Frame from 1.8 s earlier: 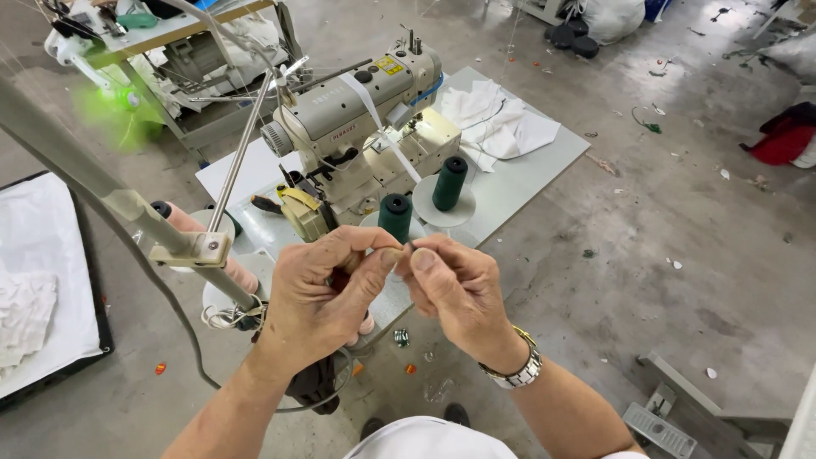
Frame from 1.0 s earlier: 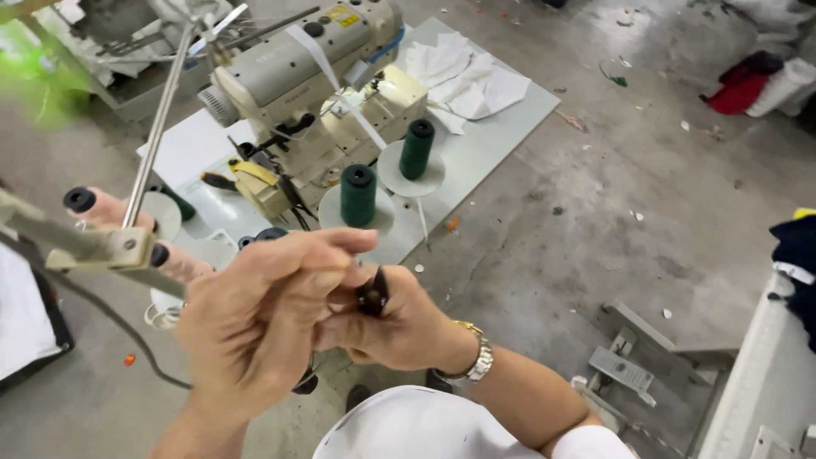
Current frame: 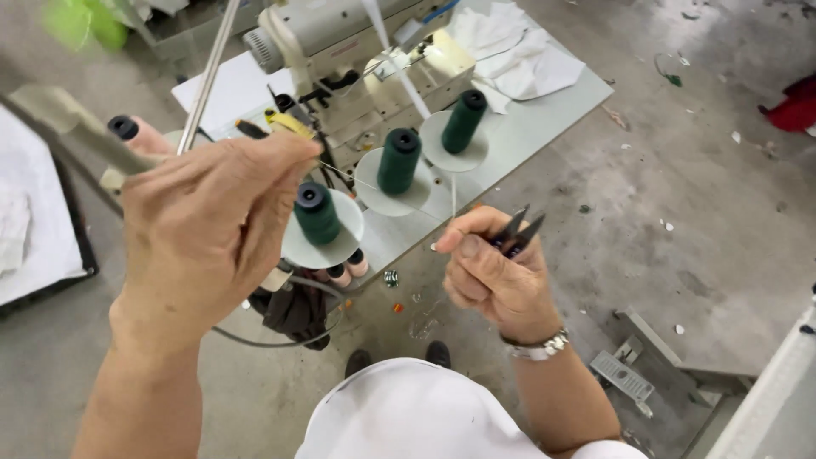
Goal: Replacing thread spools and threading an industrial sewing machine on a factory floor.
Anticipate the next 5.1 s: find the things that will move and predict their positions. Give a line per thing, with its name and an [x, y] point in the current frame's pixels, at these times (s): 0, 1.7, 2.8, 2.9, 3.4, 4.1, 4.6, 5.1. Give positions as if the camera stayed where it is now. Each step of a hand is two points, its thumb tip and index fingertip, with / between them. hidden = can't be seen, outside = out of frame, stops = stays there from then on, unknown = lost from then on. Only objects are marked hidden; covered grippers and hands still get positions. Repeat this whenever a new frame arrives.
black thread snips: [514, 236] [436, 377] [99, 267] [110, 251] [133, 203] [42, 294] [42, 354] outside
thin thread strand: hidden hidden hidden hidden [100, 196] hidden hidden outside
left hand: [300, 164]/[304, 153] [154, 175]/[141, 187] [140, 222]/[154, 221] [127, 217]/[142, 220] [84, 195]/[100, 201] [104, 214]/[120, 215] [124, 236]/[134, 221] [121, 254]/[130, 251]
right hand: [470, 244]/[442, 249] [422, 377]/[423, 392] [88, 277]/[105, 254] [103, 259]/[125, 239] [129, 214]/[139, 204] [28, 288]/[45, 291] [35, 322]/[88, 289] outside

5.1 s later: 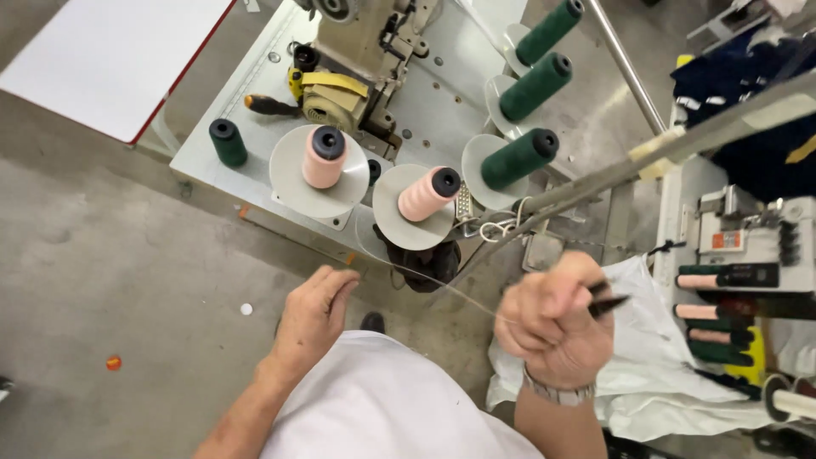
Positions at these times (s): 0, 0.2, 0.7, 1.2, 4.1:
black thread snips: [602, 301] [585, 326] [556, 344] [552, 334] [519, 260]
pink thread spool: [428, 194] [428, 194] [469, 198] [249, 201] [160, 210]
dark green thread spool: [228, 143] [228, 143] [228, 143] [228, 143] [328, 255]
thin thread strand: [440, 286] [447, 305] [416, 319] [394, 329] hidden
left hand: [352, 281]/[359, 274] [376, 257]/[378, 232] [468, 222]/[461, 180] [265, 202]/[248, 188] [336, 265]/[345, 209]
right hand: [576, 295]/[545, 310] [567, 319]/[539, 333] [546, 333]/[521, 335] [541, 318]/[518, 316] [517, 260]/[497, 264]

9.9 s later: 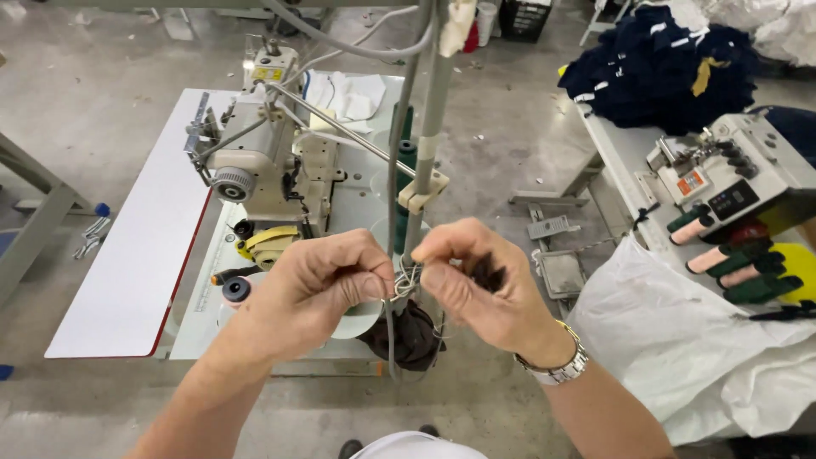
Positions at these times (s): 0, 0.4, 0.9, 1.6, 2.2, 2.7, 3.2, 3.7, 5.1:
black thread snips: [485, 273] [471, 301] [489, 296] [484, 281] [481, 268] [561, 284] [565, 282] [571, 285] [404, 266]
thin thread strand: [403, 278] [399, 277] [414, 284] [418, 275] [421, 267] [461, 272] [467, 263] [464, 272] [396, 269]
left hand: [384, 276]/[388, 293] [391, 270]/[396, 283] [401, 272]/[408, 280] [378, 252]/[403, 260] [378, 249]/[411, 257] [385, 246]/[391, 238] [374, 259]/[401, 238] [389, 264]/[396, 259] [382, 269]/[383, 275]
right hand: [433, 275]/[419, 262] [401, 294]/[413, 268] [428, 285]/[422, 279] unknown

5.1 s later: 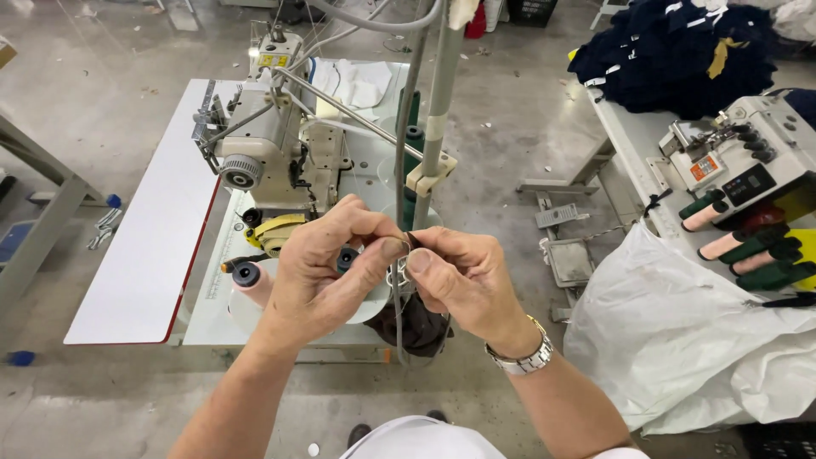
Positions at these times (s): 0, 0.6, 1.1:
right hand: [416, 259]/[395, 247] [434, 254]/[413, 277] [418, 266]/[399, 271]

